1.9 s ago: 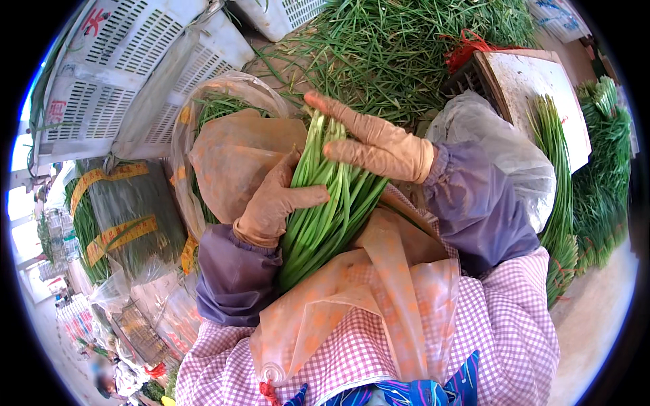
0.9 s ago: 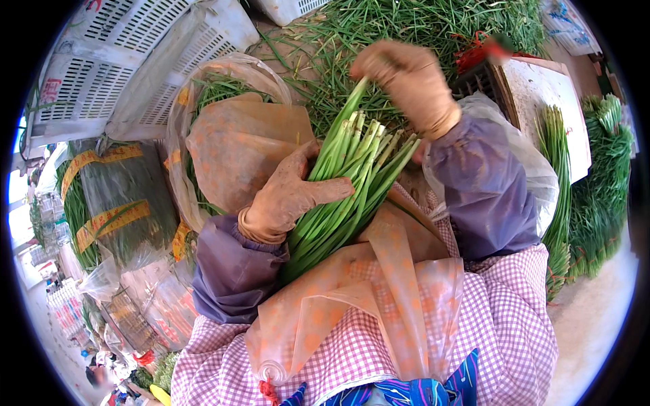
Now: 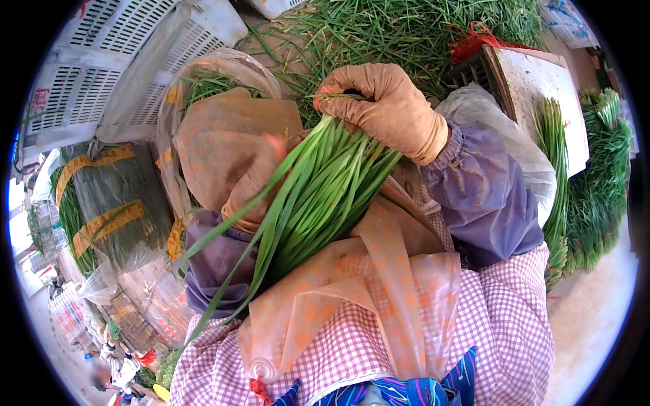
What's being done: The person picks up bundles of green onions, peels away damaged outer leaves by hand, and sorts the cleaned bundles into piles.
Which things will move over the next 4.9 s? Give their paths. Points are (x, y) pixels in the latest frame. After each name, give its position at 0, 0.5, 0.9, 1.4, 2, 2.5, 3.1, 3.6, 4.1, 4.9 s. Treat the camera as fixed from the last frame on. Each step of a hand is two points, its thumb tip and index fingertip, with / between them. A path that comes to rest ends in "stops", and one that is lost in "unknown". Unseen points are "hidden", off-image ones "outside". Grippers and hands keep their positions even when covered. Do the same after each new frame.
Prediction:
bundle of trimmed green onions: (327, 183) (327, 193) (325, 189) (322, 200) (330, 185) (333, 187) (322, 201) (318, 206) (331, 190) (326, 203)
left hand: (295, 146)/(323, 130) (320, 168)/(337, 143) (323, 183)/(330, 141) (330, 189)/(323, 141) (330, 191)/(329, 142) (334, 195)/(327, 144) (324, 191)/(326, 146) (323, 193)/(326, 147) (331, 197)/(335, 150) (326, 175)/(338, 149)
right hand: (319, 104)/(318, 101) (381, 50)/(377, 47) (364, 139)/(358, 122) (360, 169)/(350, 149) (365, 116)/(360, 117) (429, 76)/(425, 63) (349, 166)/(346, 155) (341, 165)/(329, 156) (464, 40)/(456, 43) (354, 171)/(351, 149)

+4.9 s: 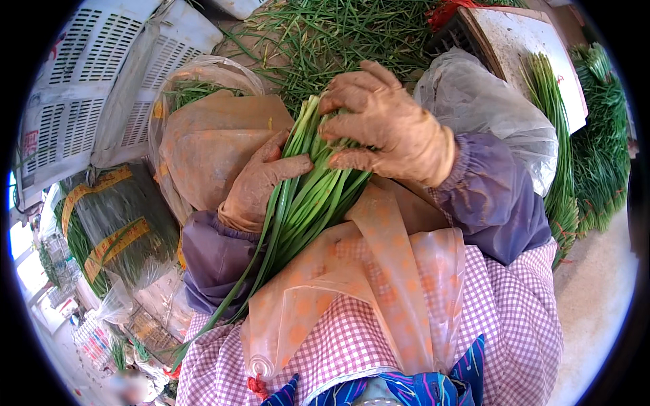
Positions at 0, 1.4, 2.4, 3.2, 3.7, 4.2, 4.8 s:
bundle of trimmed green onions: (315, 188) (312, 187) (315, 172) (303, 183) (362, 98) (427, 38) (361, 68)
left hand: (310, 159)/(321, 132) (322, 169)/(321, 135) (318, 165)/(315, 124) (291, 141)/(297, 137) (297, 182)/(308, 135) (271, 7)/outside (376, 3)/outside
right hand: (338, 151)/(331, 129) (338, 136)/(331, 123) (391, 75)/(338, 72) (308, 98)/(294, 80) outside unknown

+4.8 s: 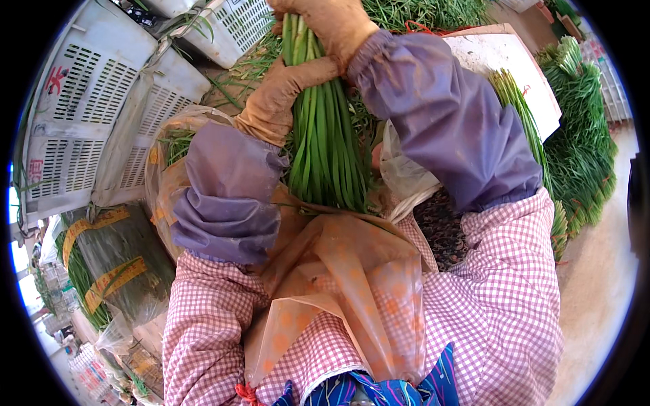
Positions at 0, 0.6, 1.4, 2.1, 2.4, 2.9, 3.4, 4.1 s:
bundle of trimmed green onions: (322, 122) (297, 130) (435, 103) (524, 126) (525, 127) (514, 115) stops
left hand: (324, 65)/(332, 49) (205, 56)/(211, 54) (453, 55)/(430, 30) (491, 117)/(485, 118) (476, 107)/(480, 109) (387, 42)/(374, 36) (145, 217)/(146, 214) (192, 177)/(171, 171)
right hand: outside (388, 42)/(376, 42) (405, 154)/(388, 100) (505, 154)/(530, 120) (495, 150)/(524, 115) (501, 133)/(524, 104) (399, 36)/(391, 30) (226, 207)/(227, 208)

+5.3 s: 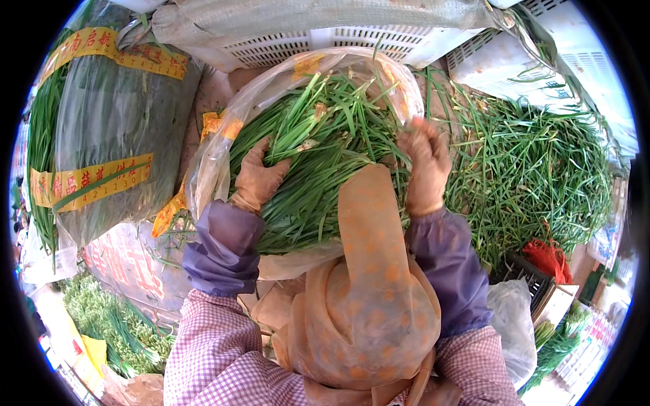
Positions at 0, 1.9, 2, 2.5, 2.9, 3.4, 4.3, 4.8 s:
small bunch of green onion stalks: (289, 132) (429, 155) (464, 179) (594, 331) (554, 381) (510, 386) (490, 387) (487, 384)
left hand: (290, 160)/(281, 138) (443, 138)/(446, 136) (497, 154)/(497, 154) (586, 337)/(601, 290) (543, 391)/(550, 363) (508, 394)/(516, 374) (506, 386)/(499, 376) (508, 379)/(511, 355)
right hand: (413, 131)/(408, 124) (604, 271)/(604, 257) (585, 260)/(595, 247) unknown

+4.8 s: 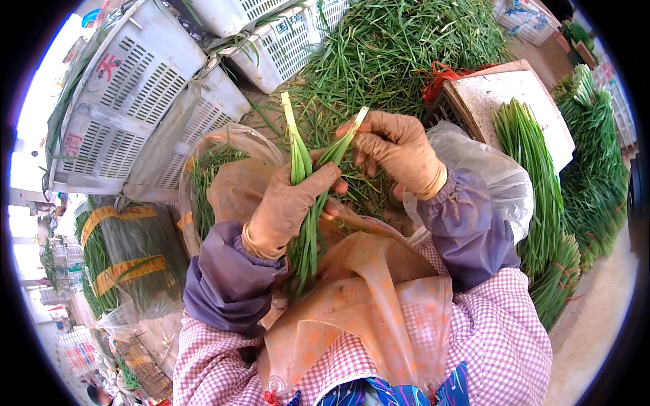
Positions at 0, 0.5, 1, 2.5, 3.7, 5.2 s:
small bunch of green onion stalks: (308, 193) (303, 193) (303, 191) (325, 189) (391, 152) hidden
left hand: (338, 169)/(337, 158) (309, 157)/(318, 149) (314, 162)/(316, 153) (347, 171)/(347, 168) (381, 116)/(373, 124) (238, 209)/(218, 189)
right hand: (350, 138)/(339, 136) (431, 87)/(434, 74) (433, 81)/(445, 64) (346, 137)/(334, 142) (386, 170)/(387, 135) (274, 169)/(270, 170)

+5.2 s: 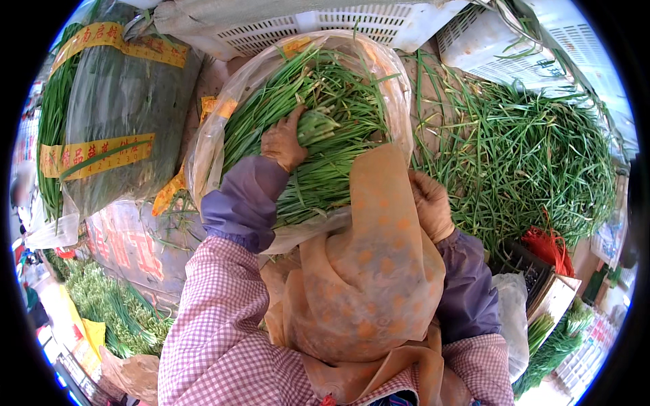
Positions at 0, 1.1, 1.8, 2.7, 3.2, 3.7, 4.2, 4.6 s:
bundle of untrimmed green onions: hidden hidden hidden (284, 165) (309, 183) (499, 248) outside (480, 375)
left hand: (302, 149)/(298, 104) (281, 107)/(273, 89) (307, 64)/(289, 56) (312, 171)/(308, 148) (313, 118)/(292, 78) (313, 110)/(294, 75) unknown
right hand: (408, 184)/(400, 176) (325, 152)/(337, 149) (328, 151)/(333, 146) (325, 153)/(326, 144) (350, 169)/(349, 168) (556, 260)/(558, 249) unknown

